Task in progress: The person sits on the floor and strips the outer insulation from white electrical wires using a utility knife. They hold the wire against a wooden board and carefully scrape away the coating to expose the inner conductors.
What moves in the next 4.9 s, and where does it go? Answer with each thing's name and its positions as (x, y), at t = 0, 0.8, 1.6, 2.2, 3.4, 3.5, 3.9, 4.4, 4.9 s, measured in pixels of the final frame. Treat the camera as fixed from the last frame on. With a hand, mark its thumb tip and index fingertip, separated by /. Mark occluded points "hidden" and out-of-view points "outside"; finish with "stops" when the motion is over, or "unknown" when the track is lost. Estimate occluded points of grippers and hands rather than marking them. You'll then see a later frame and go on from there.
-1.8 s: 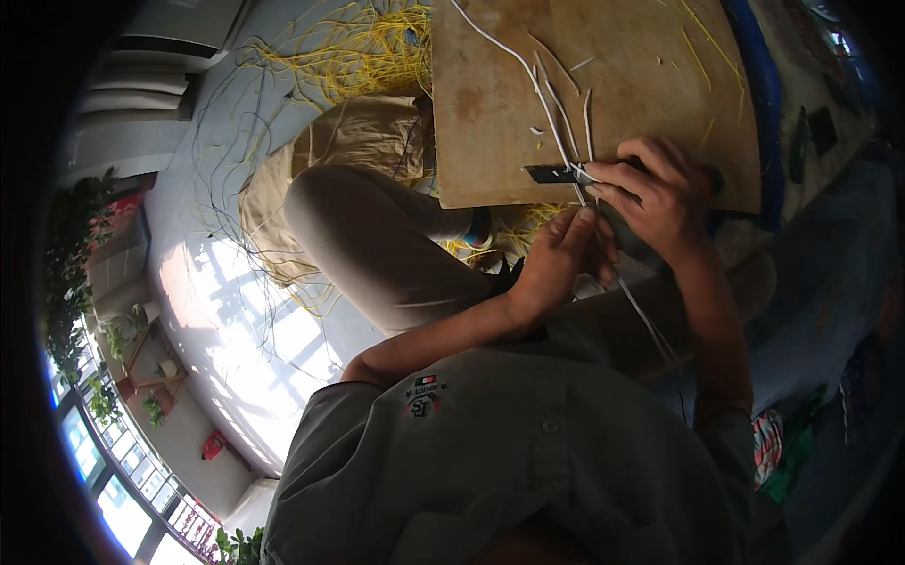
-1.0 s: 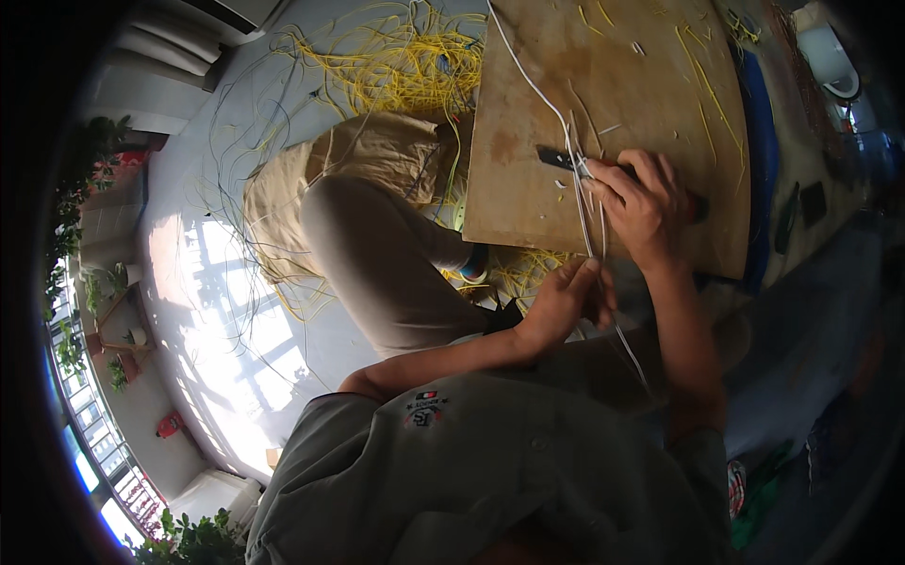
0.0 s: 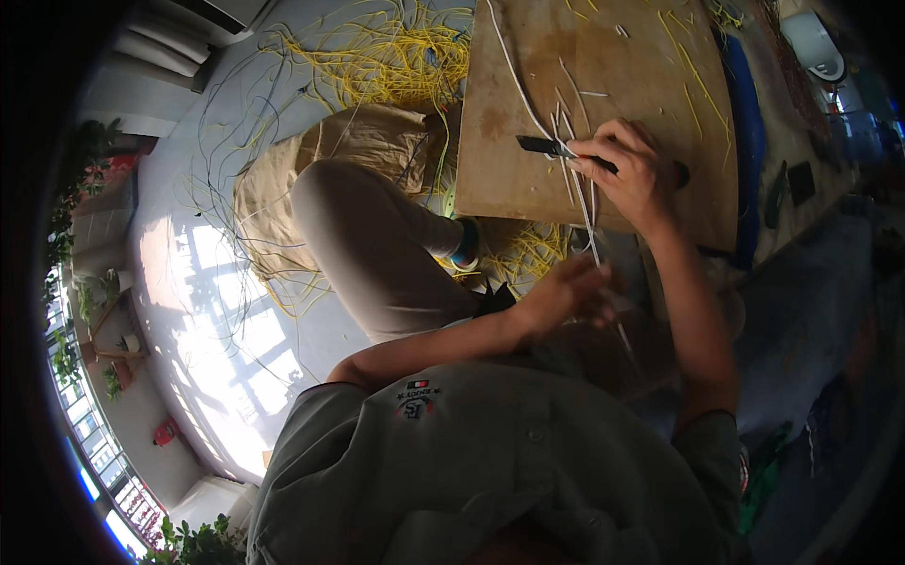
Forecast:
utility knife: (600, 160) (620, 189) (602, 150) (629, 196) (620, 188) (617, 185) (617, 184) (619, 180) (626, 179)
left hand: (600, 257)/(614, 274) (585, 226)/(599, 253) (594, 244)/(602, 277) (599, 268)/(611, 287) (592, 235)/(602, 261) (592, 236)/(602, 261) (591, 235)/(601, 260) (586, 232)/(597, 257) (578, 227)/(591, 250)
right hand: (579, 161)/(579, 146) (605, 196)/(606, 180) (579, 150)/(584, 136) (613, 208)/(616, 191) (603, 203)/(606, 190) (601, 199)/(603, 186) (597, 199)/(600, 184) (601, 200)/(603, 181) (607, 199)/(605, 182)

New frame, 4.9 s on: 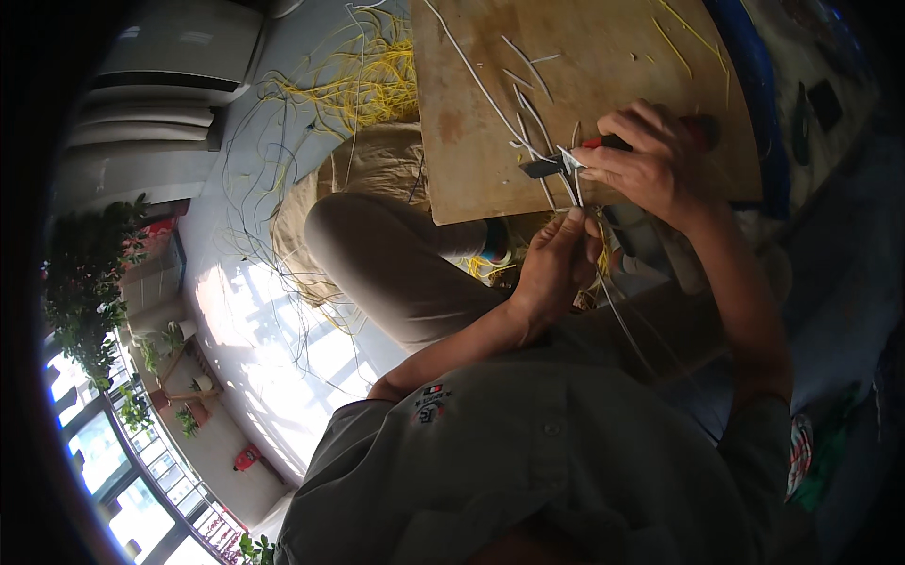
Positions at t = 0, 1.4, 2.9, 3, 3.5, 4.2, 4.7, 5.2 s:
utility knife: (612, 145) (600, 152) (601, 147) (598, 148) (587, 142) (600, 133) (610, 175) (621, 177)
long white electrical wire: (546, 158) (552, 157) (551, 149) (551, 150) (546, 150) (584, 127) (572, 151) (568, 159)
left hand: (574, 210)/(593, 231) (586, 211)/(604, 238) (593, 219)/(611, 246) (594, 217)/(612, 246) (594, 218)/(610, 249) (632, 251)/(642, 281) (613, 225)/(628, 247) (610, 223)/(630, 249)
right hand: (598, 172)/(588, 155) (583, 170)/(580, 155) (587, 166)/(581, 150) (583, 166)/(577, 150) (566, 158)/(566, 144) (590, 137)/(585, 126) (597, 190)/(593, 177) (610, 188)/(607, 175)

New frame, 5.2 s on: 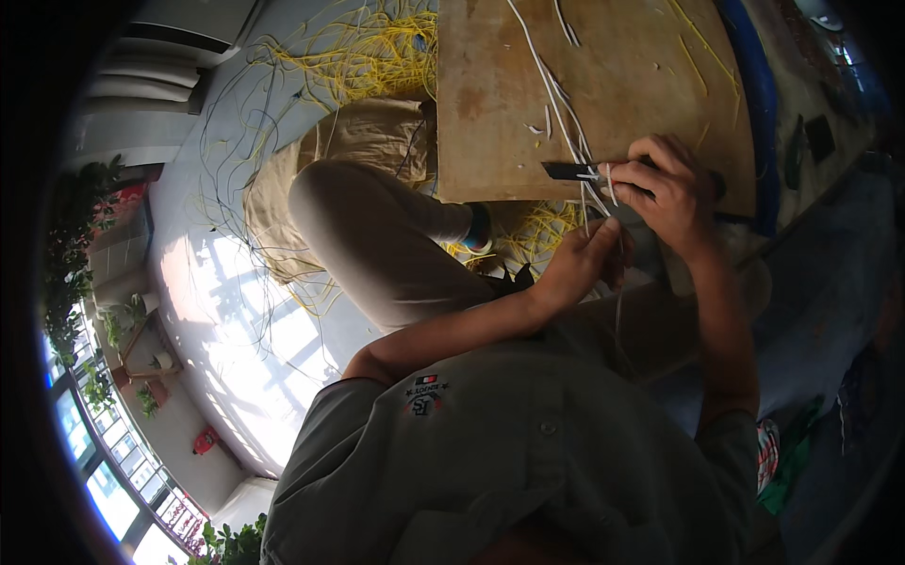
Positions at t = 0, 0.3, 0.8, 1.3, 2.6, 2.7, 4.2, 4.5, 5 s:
utility knife: (632, 177) (631, 179) (626, 178) (611, 118) (646, 148) (646, 160) (579, 29) (577, 13) (655, 170)
long white electrical wire: (577, 153) (576, 154) (573, 154) (572, 138) (579, 103) (580, 105) (569, 64) (577, 65) (599, 105)
left hand: (613, 220)/(628, 247) (613, 220)/(628, 251) (611, 223)/(627, 254) (614, 222)/(625, 256) (611, 226)/(628, 253) (612, 226)/(628, 252) (621, 241)/(623, 270) (627, 248)/(631, 276) (647, 266)/(653, 287)
right hand: (619, 186)/(619, 173) (617, 186)/(618, 172) (614, 187)/(616, 175) (593, 125)/(595, 114) (629, 154)/(630, 134) (628, 161)/(629, 141) (553, 35)/(557, 26) (555, 16)/(558, 8) (637, 174)/(637, 156)

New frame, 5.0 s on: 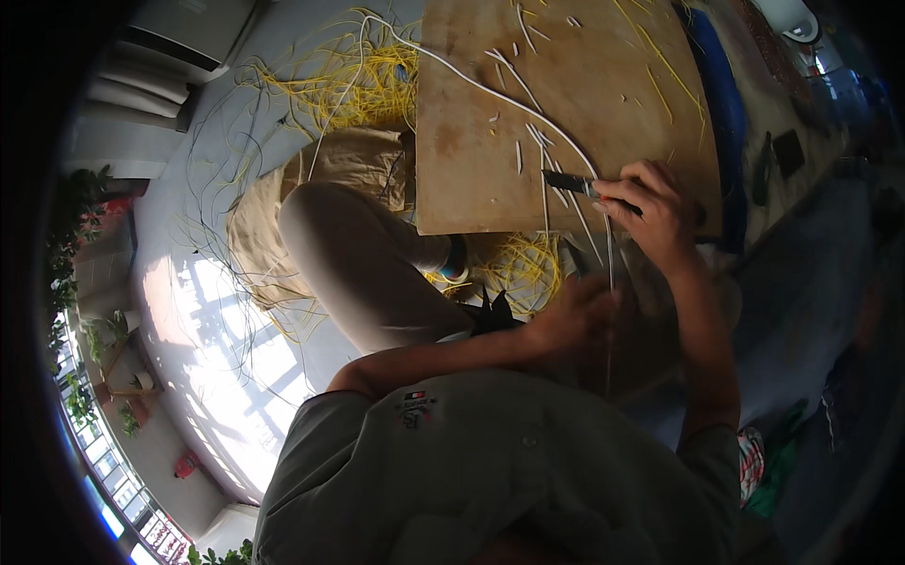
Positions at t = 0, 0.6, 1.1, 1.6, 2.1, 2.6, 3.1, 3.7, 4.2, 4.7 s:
utility knife: (621, 199) (628, 193) (627, 180) (596, 137) (634, 203) (633, 206) (630, 198) (591, 144) (582, 136) (556, 118)
long white electrical wire: (568, 138) (571, 151) (567, 155) (565, 151) (570, 162) (571, 166) (568, 163) (561, 160) (542, 146) (525, 137)
left hand: (616, 290)/(622, 310) (603, 258)/(612, 287) (603, 263)/(608, 293) (606, 273)/(611, 303) (598, 254)/(609, 285) (596, 255)/(604, 290) (598, 257)/(604, 291) (601, 257)/(603, 299) (603, 258)/(608, 298) (599, 255)/(607, 292)
right hand: (603, 204)/(603, 187) (615, 202)/(614, 184) (608, 191)/(608, 177) (576, 149)/(577, 132) (621, 215)/(622, 199) (621, 216)/(622, 200) (619, 209)/(620, 195) (575, 159)/(574, 146) (564, 153)/(563, 139) (531, 131)/(532, 117)

